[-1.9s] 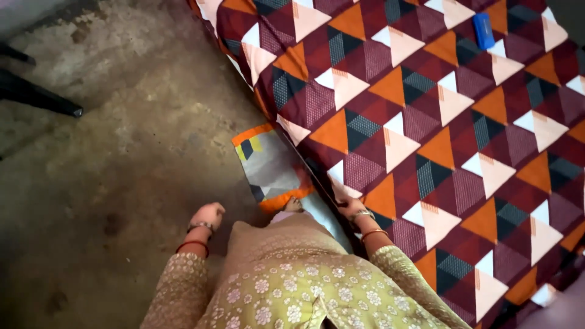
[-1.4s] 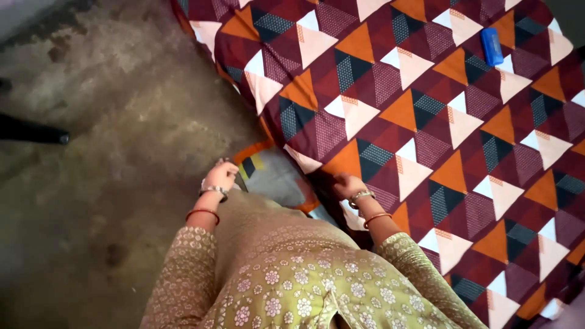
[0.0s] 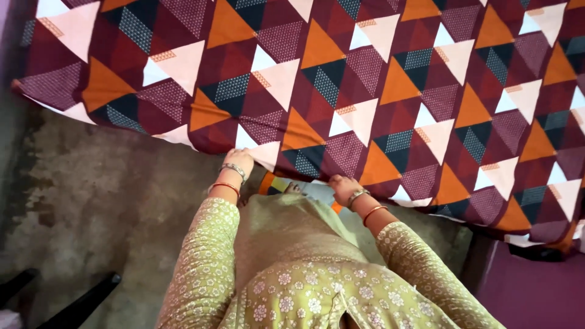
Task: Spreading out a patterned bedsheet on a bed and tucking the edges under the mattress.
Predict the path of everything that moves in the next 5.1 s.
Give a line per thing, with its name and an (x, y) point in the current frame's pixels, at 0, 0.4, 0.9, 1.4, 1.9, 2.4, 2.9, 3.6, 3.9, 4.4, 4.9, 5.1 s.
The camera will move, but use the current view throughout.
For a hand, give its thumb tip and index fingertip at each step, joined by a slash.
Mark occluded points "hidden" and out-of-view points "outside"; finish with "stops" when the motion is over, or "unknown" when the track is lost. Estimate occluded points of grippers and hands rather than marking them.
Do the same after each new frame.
maroon triangle-patterned bedsheet: (320, 91) (310, 101) (305, 100) (311, 105) (310, 108) (315, 99) (405, 68) (405, 68) (405, 68) (405, 68) (509, 126) (511, 127)
left hand: (248, 160)/(249, 161) (242, 190)/(240, 174) (246, 205)/(239, 181) (246, 216)/(241, 194) (241, 208)/(238, 185) (289, 215)/(292, 195) (390, 240)/(396, 222) (457, 230)/(453, 221) (472, 216)/(466, 203) (479, 221)/(469, 205) (518, 238)/(504, 225) (513, 244)/(500, 231)
right hand: (335, 196)/(328, 184) (328, 208)/(332, 188) (318, 230)/(331, 204) (314, 228)/(324, 212) (316, 243)/(326, 229) (348, 281)/(359, 275) (446, 315)/(455, 306) (542, 296)/(554, 287) (568, 277)/(577, 270) outside (560, 213)/(567, 209) (572, 211)/(565, 211)

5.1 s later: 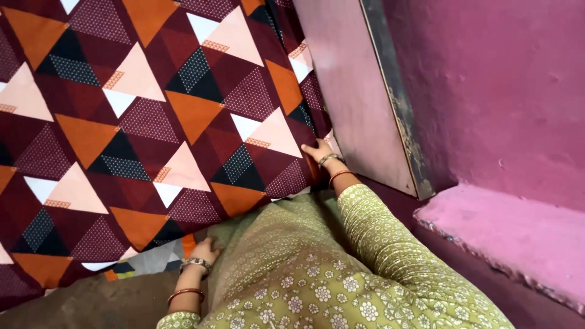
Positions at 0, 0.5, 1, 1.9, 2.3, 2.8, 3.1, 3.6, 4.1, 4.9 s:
maroon triangle-patterned bedsheet: (142, 123) (139, 122) (147, 125) (157, 118) (156, 120) (147, 128) (121, 132) (100, 147) (100, 147) (127, 171)
yellow, orange and white printed plastic liner: hidden (324, 103) (324, 103) (335, 138) (335, 138) (329, 119) (329, 119) (325, 174) (276, 222) (276, 222)
left hand: (226, 244)/(219, 232) (271, 196)/(264, 165) (279, 149)/(274, 114) (310, 201)/(314, 179) (256, 219)/(252, 205) (216, 232)/(214, 220) (205, 254)/(199, 244) (185, 256)/(183, 242) (127, 254)/(134, 248) (153, 220)/(168, 229)
right hand: (300, 145)/(315, 137) (298, 125)/(296, 133) (327, 116)/(319, 120) (348, 154)/(331, 155) (314, 164)/(327, 151) (319, 158)/(325, 149) (317, 159)/(329, 151) (313, 182)/(337, 180) (248, 206)/(247, 204) (253, 190)/(256, 193)

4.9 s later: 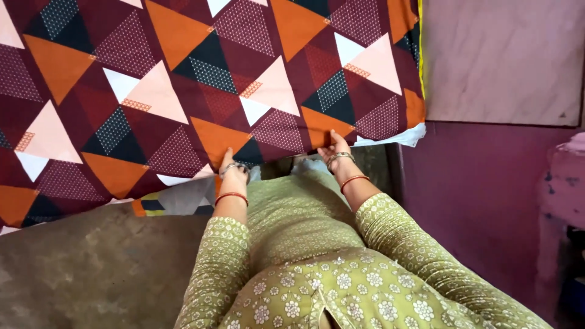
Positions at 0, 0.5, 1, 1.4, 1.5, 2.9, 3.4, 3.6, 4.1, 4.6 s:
maroon triangle-patterned bedsheet: (201, 87) (192, 83) (172, 52) (150, 35) (147, 37) (170, 6) (170, 6) (170, 6) (170, 6) outside
left hand: (228, 142)/(236, 157) (202, 132)/(214, 141) (215, 140)/(219, 136) (171, 160)/(186, 152) (154, 167)/(172, 157) (165, 314)/(166, 304) outside outside outside outside
right hand: (333, 127)/(328, 133) (339, 103)/(327, 111) (337, 119)/(332, 112) (330, 126)/(324, 137) (328, 125)/(323, 138) (259, 188)/(262, 190) (144, 238)/(143, 236) (101, 218)/(104, 219) (72, 182)/(104, 178) (71, 183)/(93, 186)

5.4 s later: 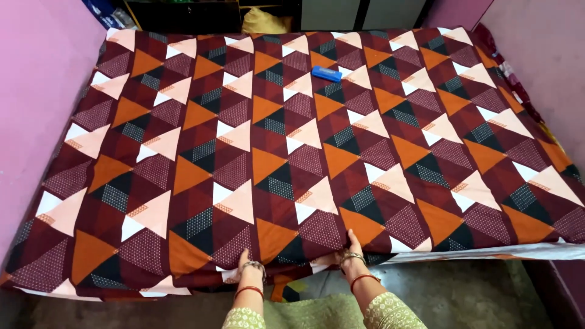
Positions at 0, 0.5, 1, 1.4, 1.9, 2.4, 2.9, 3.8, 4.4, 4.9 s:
maroon triangle-patterned bedsheet: (292, 146) (298, 141) (291, 145) (302, 155) (312, 154) (312, 154) (312, 154) (240, 160) (232, 179) (232, 177)
left hand: (247, 236)/(257, 256) (244, 233)/(242, 230) (242, 240)/(248, 239) (245, 248)/(251, 256) (227, 328)/(231, 323) outside outside/(118, 320) (73, 277)/(73, 290) (60, 252)/(72, 269) (42, 240)/(67, 251)
right hand: (350, 226)/(340, 233) (353, 228)/(349, 221) (342, 239)/(335, 246) (358, 273)/(360, 270) (348, 270)/(351, 266) (288, 306)/(289, 301) (248, 287)/(247, 284) (218, 258)/(220, 260) (215, 258)/(220, 264) (224, 242)/(221, 253)

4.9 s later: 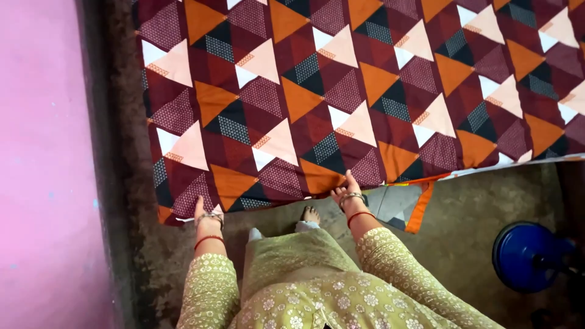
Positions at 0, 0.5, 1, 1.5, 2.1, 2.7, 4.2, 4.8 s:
maroon triangle-patterned bedsheet: (347, 96) (353, 80) (354, 84) (354, 80) (337, 94) (358, 56) stops
yellow, orange and white printed plastic liner: (439, 177) (439, 177) (277, 181) (266, 186) (359, 184) (275, 221) stops
left hand: (194, 184)/(208, 190) (185, 119)/(174, 121) (201, 113)/(188, 104) (185, 146)/(178, 143) (193, 190)/(200, 198) (182, 250)/(184, 244) (31, 235)/(43, 227) (65, 117)/(79, 113)
right hand: (349, 168)/(343, 177) (357, 122)/(358, 136) (328, 171)/(325, 172) (295, 171)/(306, 173) (322, 206)/(320, 192) (320, 195)/(320, 190) (178, 194)/(189, 200) (178, 190)/(183, 196)

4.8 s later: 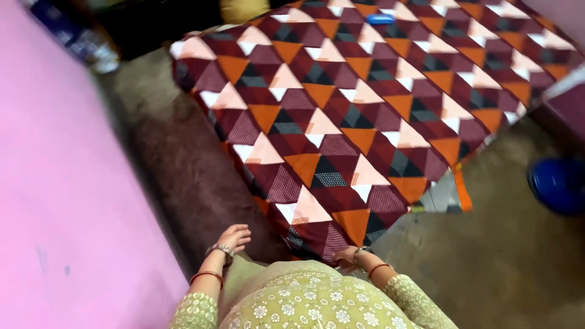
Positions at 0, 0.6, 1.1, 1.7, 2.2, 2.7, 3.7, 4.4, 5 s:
maroon triangle-patterned bedsheet: (356, 105) (319, 93) (314, 92) (323, 80) (327, 87) (330, 91) (340, 85) (325, 91) (322, 89)
left hand: (251, 225)/(251, 221) (271, 195)/(275, 194) (279, 201)/(285, 199) (282, 203)/(290, 187) (282, 208)/(288, 198) (325, 192)/(328, 217) (328, 189)/(332, 193) (287, 155)/(290, 163) (303, 147)/(307, 166)
right hand: (328, 255)/(330, 260) (310, 253)/(330, 242) (310, 264)/(325, 249) (312, 264)/(329, 247) (337, 241)/(333, 250) (371, 218)/(367, 220) (335, 229)/(319, 227) (341, 218)/(342, 216) (355, 203)/(356, 200)

